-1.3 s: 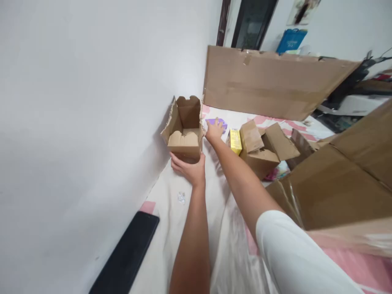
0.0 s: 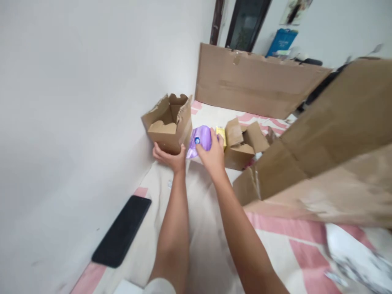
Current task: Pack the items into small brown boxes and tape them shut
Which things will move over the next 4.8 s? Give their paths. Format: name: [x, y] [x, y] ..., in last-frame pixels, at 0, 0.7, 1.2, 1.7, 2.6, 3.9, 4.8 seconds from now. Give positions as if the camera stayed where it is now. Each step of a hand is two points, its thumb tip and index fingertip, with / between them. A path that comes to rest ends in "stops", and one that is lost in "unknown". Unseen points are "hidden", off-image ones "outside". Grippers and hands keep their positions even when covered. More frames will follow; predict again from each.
brown cardboard box with torn flaps: [169, 127] [249, 239] outside outside hidden hidden hidden
purple soft packet: [200, 142] [290, 286] hidden hidden hidden hidden hidden
left hand: [181, 145]/[155, 143] outside unknown

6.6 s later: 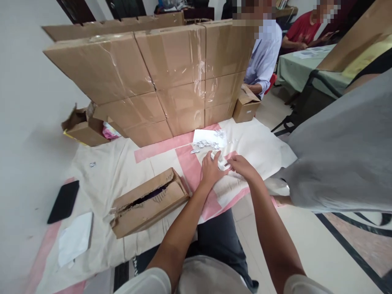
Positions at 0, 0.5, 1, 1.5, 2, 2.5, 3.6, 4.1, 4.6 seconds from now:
strip of clear tape: hidden [228, 168] [227, 171] [213, 202] [137, 262] [74, 279] [110, 207] [116, 207] [120, 207]
left hand: [227, 169]/[219, 152] [227, 169]/[217, 150] [226, 169]/[218, 151] [212, 205]/[213, 193] [144, 259]/[147, 256] [97, 266]/[99, 271] [125, 204]/[120, 196] [116, 199]/[118, 191] [130, 226]/[126, 220]
right hand: [227, 164]/[232, 166] [227, 166]/[236, 171] [227, 169]/[236, 173] [214, 198]/[224, 209] [150, 264]/[157, 273] [145, 214]/[145, 198] [142, 211]/[141, 192] [162, 204]/[156, 203] [239, 145]/[236, 142]

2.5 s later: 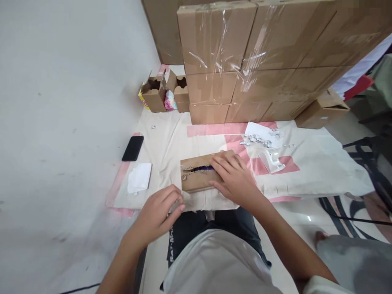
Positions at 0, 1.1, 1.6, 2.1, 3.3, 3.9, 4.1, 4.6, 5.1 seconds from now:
brown cardboard box with torn flaps: [207, 171] [205, 170] [205, 169] [195, 174] [200, 172] [197, 171] [201, 171] [193, 175] [206, 166]
strip of clear tape: [182, 204] [191, 165] [191, 167] [193, 168] [193, 168] [193, 168] [193, 168] hidden hidden
left hand: [181, 204]/[181, 207] [191, 167]/[185, 160] [183, 161]/[180, 156] [181, 187]/[176, 181] [179, 188]/[173, 179] [177, 188]/[176, 182] unknown
right hand: [212, 181]/[211, 169] [206, 178]/[204, 162] [226, 179]/[222, 176] [301, 152]/[296, 148] [241, 167]/[235, 161] [232, 166]/[230, 167] [232, 173]/[226, 167] [233, 191]/[228, 175] [241, 191]/[248, 152]

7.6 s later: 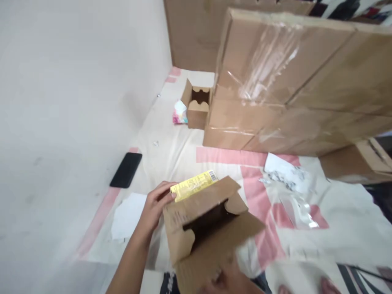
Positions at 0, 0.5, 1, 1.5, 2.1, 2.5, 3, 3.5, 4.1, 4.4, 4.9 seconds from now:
brown cardboard box with shiny tape: [208, 233] [234, 247] [235, 264] [226, 241] [223, 241] [222, 242] [233, 243] [239, 251] [239, 252] [233, 242] [230, 233]
yellow snack carton: [194, 185] [231, 199] [213, 229] [240, 273] [247, 254] [247, 264] [251, 254] outside outside hidden hidden
left hand: [174, 195]/[177, 189] [210, 198]/[212, 187] [170, 236]/[156, 204] [185, 265]/[188, 241] [205, 251]/[206, 233] [212, 252]/[213, 233] [216, 246]/[216, 221] [221, 269]/[223, 227] [212, 254]/[215, 229] [202, 285]/[211, 232] [234, 268]/[253, 256]
right hand: [197, 274]/[191, 252] outside outside [263, 276]/[261, 270] [263, 263]/[257, 250] [252, 269]/[258, 247] [291, 275]/[290, 255] [286, 259]/[287, 247] [298, 274]/[288, 247] [270, 250]/[274, 218] [346, 257]/[327, 244]

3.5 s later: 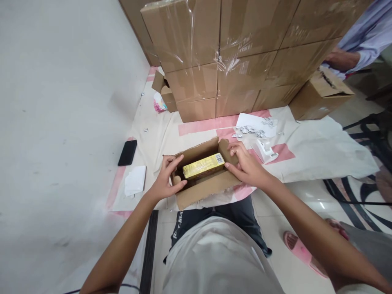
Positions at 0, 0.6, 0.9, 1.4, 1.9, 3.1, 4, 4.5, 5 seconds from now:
brown cardboard box with shiny tape: [202, 173] [203, 174] [198, 168] [196, 164] [194, 165] [194, 165] [194, 165] [192, 163] [190, 161]
strip of clear tape: hidden hidden hidden hidden hidden [274, 166] [204, 195] [178, 158] [168, 165]
left hand: [186, 180]/[183, 155] [183, 177]/[177, 157] [165, 178]/[175, 159] [198, 182]/[205, 167] [270, 163]/[264, 139] [271, 164]/[263, 141] [194, 203]/[197, 203] [177, 163]/[181, 150] [167, 167]/[164, 145]
right hand: [227, 163]/[228, 157] [236, 171]/[229, 157] [221, 166]/[224, 146] [280, 158]/[272, 157] [274, 142]/[272, 153] [278, 165]/[281, 172] [212, 191]/[214, 192] [205, 160]/[200, 149] [205, 159]/[200, 147]

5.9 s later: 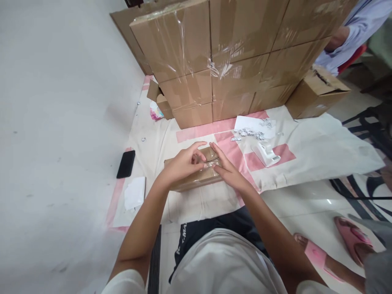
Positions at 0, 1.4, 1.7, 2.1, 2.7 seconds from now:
strip of clear tape: [207, 163] [198, 150] [203, 163] [205, 161] [201, 156]
left hand: [205, 165]/[208, 145] [196, 144]/[190, 137] [202, 156]/[197, 147] [205, 160]/[201, 147] [203, 158]/[202, 148]

